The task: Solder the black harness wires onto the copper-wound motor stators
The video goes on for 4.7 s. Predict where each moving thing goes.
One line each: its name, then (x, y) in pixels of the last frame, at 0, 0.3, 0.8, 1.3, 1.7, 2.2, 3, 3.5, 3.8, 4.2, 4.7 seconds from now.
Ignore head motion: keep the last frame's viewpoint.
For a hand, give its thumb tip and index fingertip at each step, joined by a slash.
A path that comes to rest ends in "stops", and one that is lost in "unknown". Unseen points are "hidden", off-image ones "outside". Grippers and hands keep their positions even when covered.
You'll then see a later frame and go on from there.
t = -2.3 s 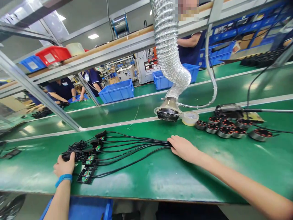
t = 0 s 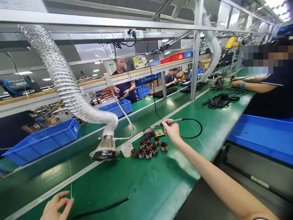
grey soldering iron: (171, 122) (163, 143) (139, 161) (147, 156) (147, 157) (140, 182) (132, 184) (131, 184) (131, 182) (133, 180) (134, 183)
copper-wound motor stator: (135, 153) (135, 153) (135, 153) (135, 154) (132, 160) (125, 182) (122, 185) (122, 184) stops
single black harness cable: (103, 208) (103, 208) (103, 208) (103, 208) (103, 208) (103, 208) (103, 208) (103, 208) (103, 208) (103, 208) outside
thin silver solder wire: (70, 174) (87, 167) (83, 157) (83, 157) (83, 157) (83, 157) (56, 166) (62, 158) (57, 159) (50, 161) (44, 162)
right hand: (162, 119)/(163, 122) (156, 138)/(153, 133) (139, 153)/(133, 149) (146, 151)/(142, 145) (146, 153)/(142, 146) (135, 181)/(129, 172) (123, 189)/(119, 176) (123, 189)/(119, 180) (122, 189)/(120, 179) (122, 185)/(122, 174) (123, 186)/(123, 175)

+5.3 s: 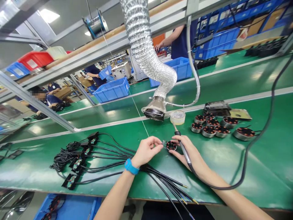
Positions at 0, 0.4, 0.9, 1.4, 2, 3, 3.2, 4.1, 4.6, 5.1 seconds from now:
grey soldering iron: (184, 150) (179, 145) (176, 145) (172, 146) (175, 148) (189, 146) (188, 146) (190, 145) (190, 145) (176, 148)
copper-wound motor stator: (171, 145) (169, 146) (164, 147) (160, 148) (165, 147) stops
single black harness cable: (126, 149) (124, 148) (112, 149) (118, 151) (122, 149) (124, 148) stops
thin silver solder wire: (134, 101) (132, 99) (118, 109) (125, 115) (127, 103) (133, 103) stops
left hand: (164, 147)/(163, 146) (164, 144)/(162, 144) (158, 138)/(156, 140) (162, 149)/(162, 146) (161, 145)/(161, 148) (159, 141)/(159, 144) stops
right hand: (172, 149)/(173, 139) (165, 141)/(168, 135) unknown

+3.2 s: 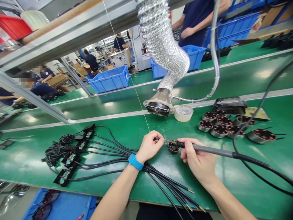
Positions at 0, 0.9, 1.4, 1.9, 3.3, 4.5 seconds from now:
grey soldering iron: (201, 149) (203, 148) (205, 148) (186, 150) (205, 152) (179, 151)
right hand: (186, 140)/(179, 141) (188, 140)/(180, 140) (189, 139)/(181, 139) (174, 141)/(170, 134) (187, 142)/(179, 141) (170, 143)/(164, 134)

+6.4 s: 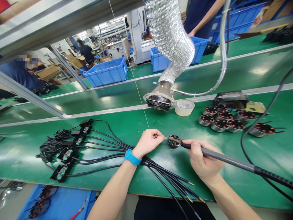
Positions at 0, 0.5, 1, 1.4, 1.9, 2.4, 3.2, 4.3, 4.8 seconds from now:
grey soldering iron: (208, 152) (198, 151) (185, 146) (177, 146) (179, 146) (177, 148) (182, 151) (186, 147) (223, 175)
left hand: (165, 137)/(163, 141) (165, 137)/(164, 141) (164, 137)/(164, 140) (164, 138)/(166, 140) (166, 141)/(164, 140) (166, 142)/(166, 140) (167, 141)/(166, 143) (167, 145)/(167, 147) (168, 147)/(168, 150)
right hand: (192, 141)/(184, 142) (182, 139)/(177, 133) (173, 138)/(171, 128) (170, 139)/(163, 128) (169, 140)/(165, 129) (170, 141)/(164, 131) (172, 142)/(170, 133) (174, 139)/(174, 129) (205, 159)/(195, 157)

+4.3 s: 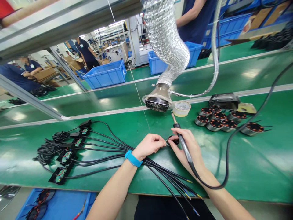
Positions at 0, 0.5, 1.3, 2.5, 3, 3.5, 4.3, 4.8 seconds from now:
grey soldering iron: (184, 145) (218, 171) (185, 149) (218, 175) (210, 169) (181, 146) (191, 150) (190, 149)
copper-wound motor stator: (174, 141) (173, 142) (173, 141) (172, 142) (172, 142) (174, 141) (183, 146) (183, 146)
thin silver solder wire: (138, 93) (138, 95) (138, 96) (138, 97) (138, 96) (138, 97) (145, 95) (141, 100)
left hand: (166, 144)/(166, 147) (166, 146)/(167, 150) (167, 147)/(168, 150) (166, 147)/(167, 150) (166, 147)/(167, 150) (166, 144)/(166, 147) (176, 137)/(172, 139) (179, 144)/(168, 145)
right hand: (172, 138)/(172, 129) (202, 157)/(193, 155) (176, 145)/(174, 132) (205, 159)/(191, 157) (193, 150)/(185, 144) (174, 144)/(171, 131) (180, 147)/(181, 134) (181, 147)/(181, 134)

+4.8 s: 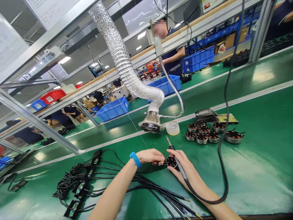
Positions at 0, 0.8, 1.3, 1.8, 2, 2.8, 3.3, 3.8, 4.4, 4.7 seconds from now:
grey soldering iron: (179, 164) (178, 164) (177, 164) (173, 164) (172, 165) (172, 166) (174, 164) stops
left hand: (167, 160)/(162, 164) (164, 161)/(159, 163) (166, 161)/(164, 164) (166, 164)/(163, 166) (165, 166)/(161, 167) (164, 169)/(160, 167) (166, 169)/(163, 169) (162, 164)/(161, 169) (162, 159)/(159, 163) (163, 162)/(159, 167)
right hand: (172, 164)/(167, 151) (171, 164)/(166, 151) (171, 165)/(166, 152) (168, 162)/(161, 153) (167, 163)/(159, 153) (167, 164)/(159, 155) (167, 161)/(162, 153) stops

